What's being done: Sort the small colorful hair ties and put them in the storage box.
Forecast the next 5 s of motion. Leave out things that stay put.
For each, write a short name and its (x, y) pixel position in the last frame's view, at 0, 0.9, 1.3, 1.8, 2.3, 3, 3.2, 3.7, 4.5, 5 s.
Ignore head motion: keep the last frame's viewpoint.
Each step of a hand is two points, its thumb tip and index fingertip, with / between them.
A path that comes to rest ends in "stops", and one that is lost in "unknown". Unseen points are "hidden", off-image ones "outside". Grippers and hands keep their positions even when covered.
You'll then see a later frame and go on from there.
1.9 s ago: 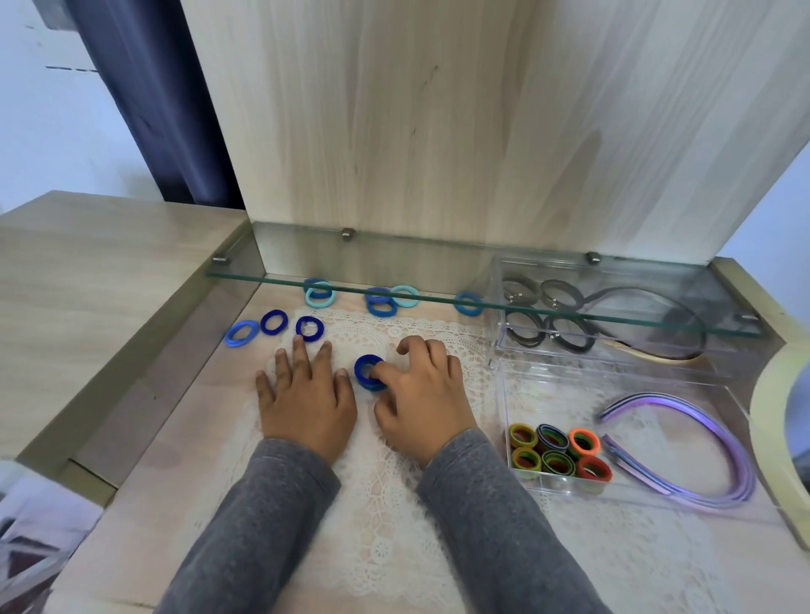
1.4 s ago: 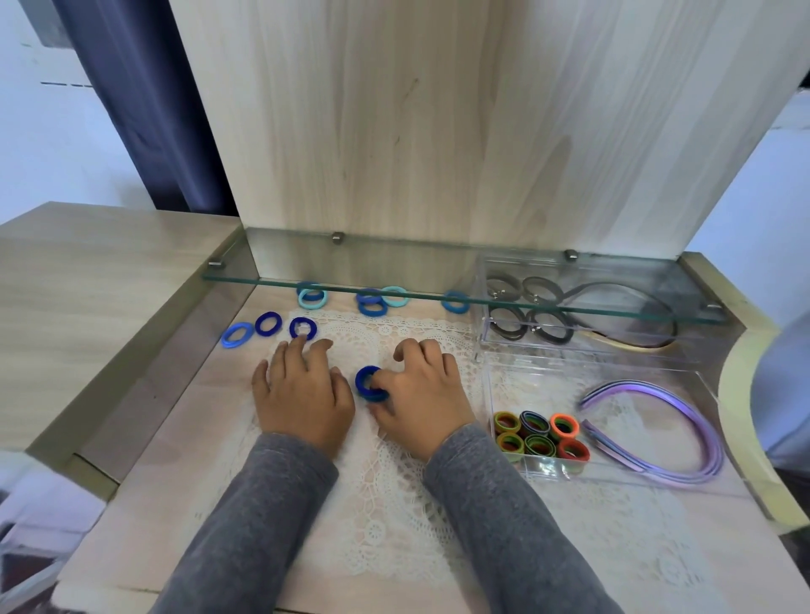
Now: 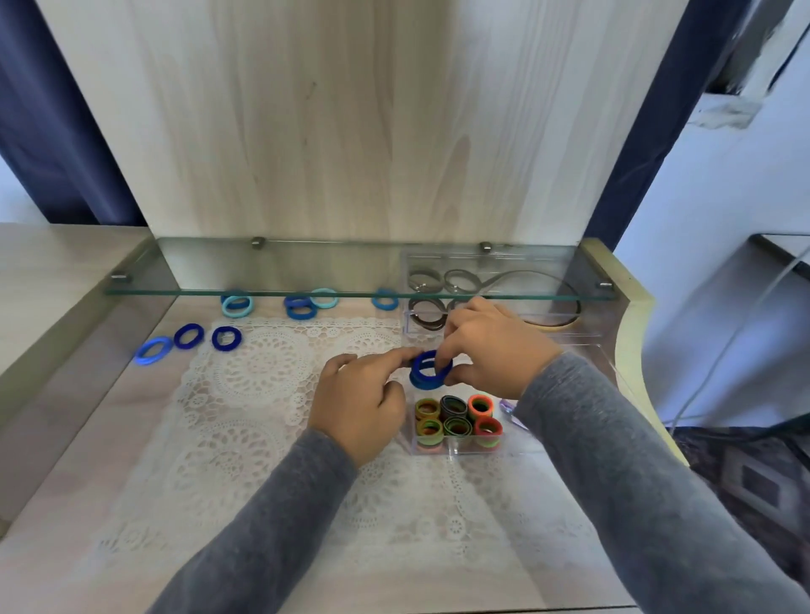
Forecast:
stack of blue hair ties: (428, 370) (434, 380) (431, 384) stops
left hand: (388, 381)/(422, 342) (387, 378)/(413, 348) (387, 379)/(413, 349) (387, 381)/(413, 351) (385, 379)/(409, 352) (388, 381)/(412, 355) (387, 381)/(413, 354) (400, 398)/(428, 403) (398, 406)/(425, 399) (292, 364)/(298, 333)
right hand: (436, 377)/(424, 366) (459, 364)/(420, 365) (451, 371)/(413, 370) (458, 371)/(416, 376) (465, 365)/(443, 373) (459, 367)/(440, 373) (476, 370)/(452, 377) (480, 390)/(447, 397) (475, 393)/(446, 402) (370, 367)/(347, 359)

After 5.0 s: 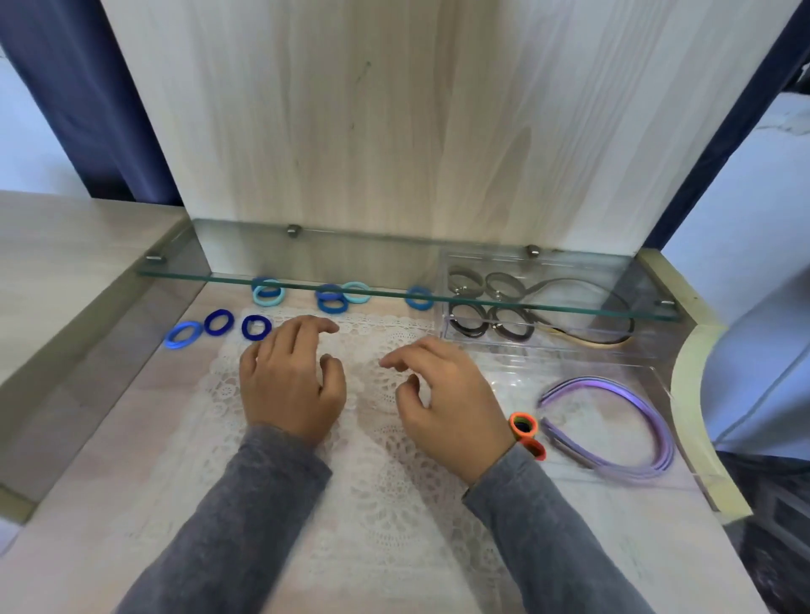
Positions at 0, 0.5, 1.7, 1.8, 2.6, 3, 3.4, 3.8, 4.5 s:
navy hair tie: (256, 328) (256, 328) (303, 352) stops
navy hair tie: (218, 322) (218, 322) (218, 322) (218, 322) (240, 324) (273, 324) (298, 337) (305, 342) (303, 345)
teal-blue hair tie: (333, 305) (333, 305) (334, 315) (336, 313) (300, 344) (301, 348) stops
left hand: (323, 362)/(330, 331) (257, 352)/(242, 336) (291, 358)/(292, 352) (278, 348)/(278, 334) (228, 339)/(230, 332) (257, 339)/(260, 332) (280, 356)/(279, 345) (285, 363)/(287, 350) (271, 357)/(270, 322)
right hand: (408, 376)/(382, 363) (336, 353)/(348, 328) (343, 320)/(346, 311) (347, 317)/(349, 308) (331, 357)/(315, 346) (337, 358)/(316, 346) (351, 349)/(330, 327) (350, 350)/(330, 327) (333, 357)/(311, 344)

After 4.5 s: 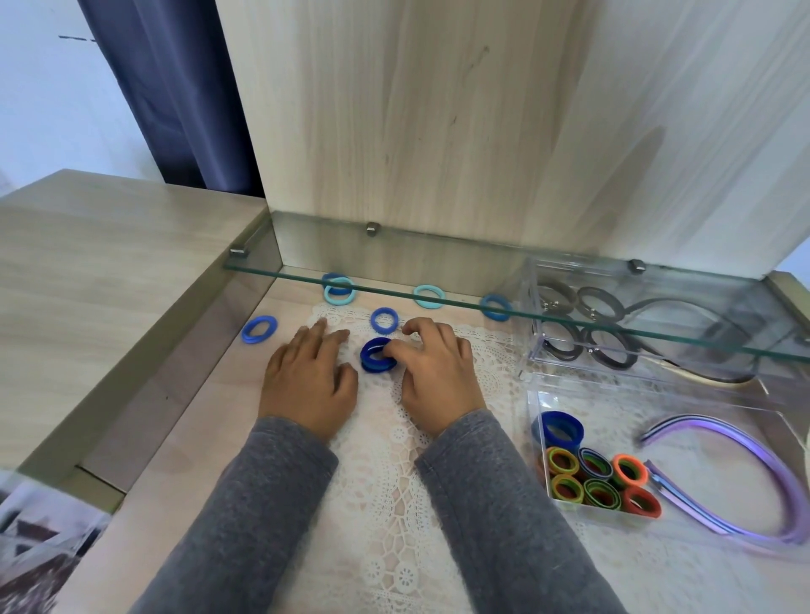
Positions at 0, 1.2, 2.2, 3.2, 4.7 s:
navy hair tie: (377, 362) (423, 405) (613, 423) (605, 444) (605, 443)
navy hair tie: (377, 351) (423, 392) (615, 408) (607, 435) (607, 434)
teal-blue hair tie: (377, 357) (423, 399) (613, 416) (606, 440) (606, 439)
left hand: (345, 360)/(344, 322) (392, 417)/(419, 375) (573, 415)/(604, 386) (559, 405)/(591, 399) (393, 378)/(392, 343)
right hand: (409, 366)/(386, 350) (435, 393)/(417, 381) (621, 424)/(604, 403) (623, 432)/(579, 416) (448, 382)/(440, 355)

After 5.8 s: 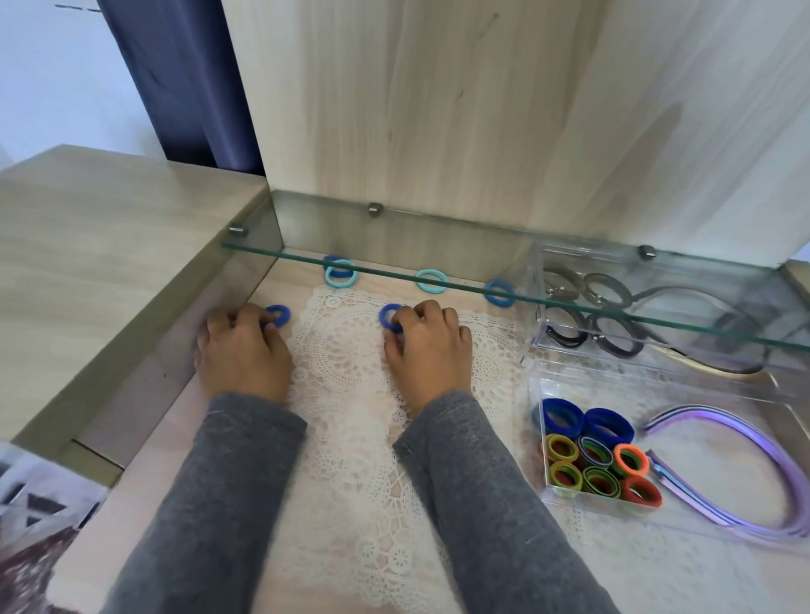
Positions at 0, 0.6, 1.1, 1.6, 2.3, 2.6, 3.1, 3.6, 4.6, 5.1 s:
bright blue hair tie: (275, 315) (361, 341) (358, 343) (358, 343) (358, 343) (358, 343) (358, 343) (367, 347) (393, 387) (401, 392)
blue hair tie: (392, 317) (381, 311) (358, 333) (359, 338) (359, 338) (359, 338) (359, 338) (367, 343) (394, 381) (405, 392)
light turquoise hair tie: (340, 275) (340, 275) (340, 275) (337, 279) (359, 332) (359, 334) (358, 333) (367, 341) (395, 376) (412, 396)
left hand: (261, 331)/(260, 321) (342, 343)/(350, 338) (324, 292)/(324, 277) (328, 293)/(329, 288) (332, 338)/(343, 333) (331, 343)/(345, 337) (309, 324)/(308, 292) (316, 325)/(305, 289) (374, 393)/(388, 356) (387, 407)/(401, 359)
right hand: (392, 324)/(398, 310) (393, 325)/(388, 322) (377, 344)/(371, 337) (410, 336)/(408, 311) (406, 333)/(405, 309) (406, 334)/(405, 309) (393, 350)/(363, 325) (385, 359)/(372, 341) (408, 390)/(402, 376) (415, 408)/(404, 385)

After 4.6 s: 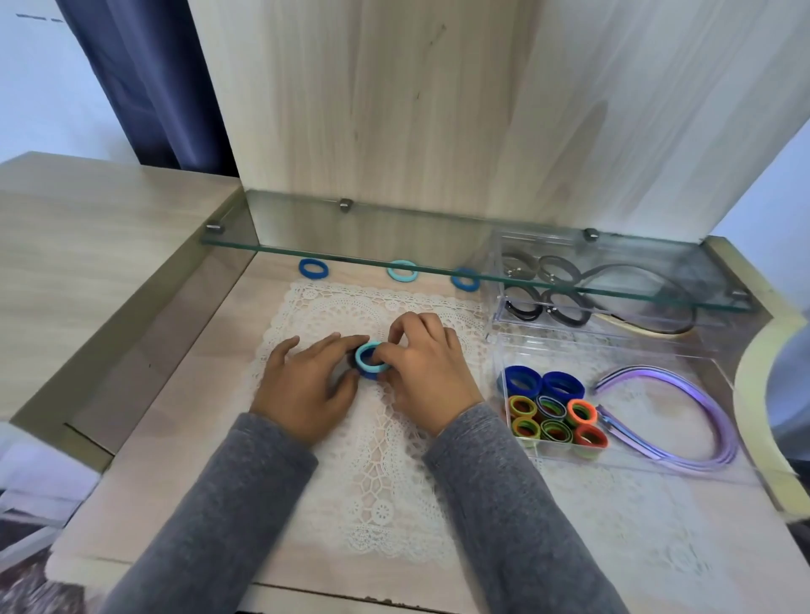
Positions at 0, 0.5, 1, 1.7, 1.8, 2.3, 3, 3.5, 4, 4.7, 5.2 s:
bright blue hair tie: (371, 366) (378, 368) (379, 369) (374, 370) (375, 372) (378, 374) (415, 366) (522, 334) (536, 352) (529, 363) (528, 360)
blue hair tie: (371, 361) (382, 370) (382, 371) (377, 367) (377, 367) (379, 370) (416, 361) (525, 330) (536, 349) (529, 359) (528, 356)
light turquoise hair tie: (372, 356) (388, 371) (388, 372) (383, 365) (385, 359) (382, 366) (421, 354) (530, 325) (538, 345) (528, 354) (529, 352)
left hand: (352, 372)/(364, 339) (365, 382)/(376, 339) (363, 384)/(376, 344) (363, 383)/(376, 344) (364, 381)/(377, 343) (362, 379)/(374, 340) (399, 375)/(415, 336) (496, 348)/(516, 307) (495, 364)/(522, 329) (493, 379)/(513, 381) (491, 382)/(514, 382)
right hand: (385, 367)/(379, 355) (391, 381)/(381, 363) (379, 387)/(382, 361) (386, 376)/(387, 373) (387, 372)/(388, 369) (383, 387)/(388, 370) (427, 370)/(423, 358) (536, 347)/(541, 338) (548, 368)/(544, 357) (547, 356)/(519, 348) (532, 351)/(517, 350)

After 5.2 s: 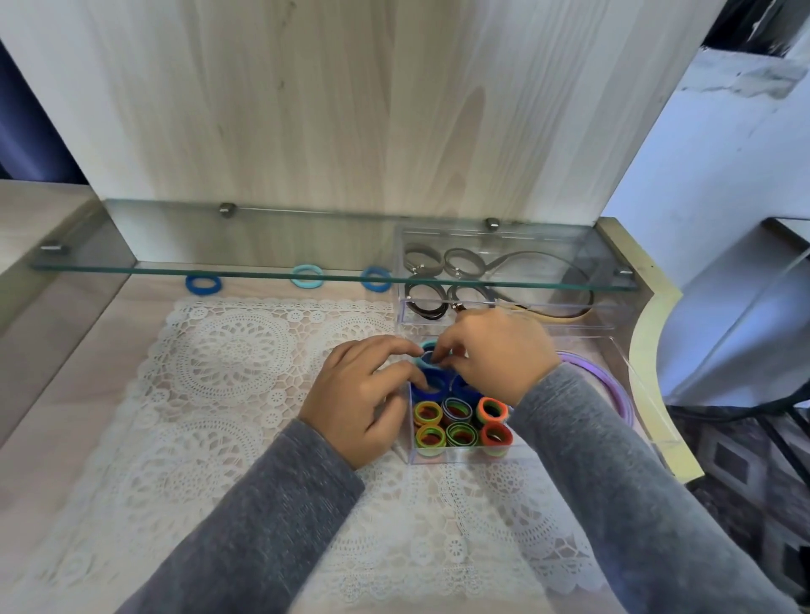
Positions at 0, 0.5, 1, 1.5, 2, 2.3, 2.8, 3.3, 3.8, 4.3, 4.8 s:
left hand: (393, 391)/(419, 387) (399, 387)/(417, 358) (413, 372)/(420, 351) (402, 370)/(407, 355) (407, 377)/(414, 355) (410, 387)/(426, 366) (403, 385)/(420, 369) (431, 431)/(454, 407) (436, 441)/(462, 410) (351, 376)/(359, 341) (236, 341)/(219, 312)
right hand: (436, 352)/(424, 351) (475, 350)/(468, 338) (456, 353)/(452, 343) (470, 348)/(453, 342) (493, 354)/(463, 345) (535, 362)/(503, 368) (505, 369)/(491, 376) (516, 390)/(498, 398) (512, 399)/(496, 406) (541, 396)/(514, 400) (308, 342)/(321, 314)

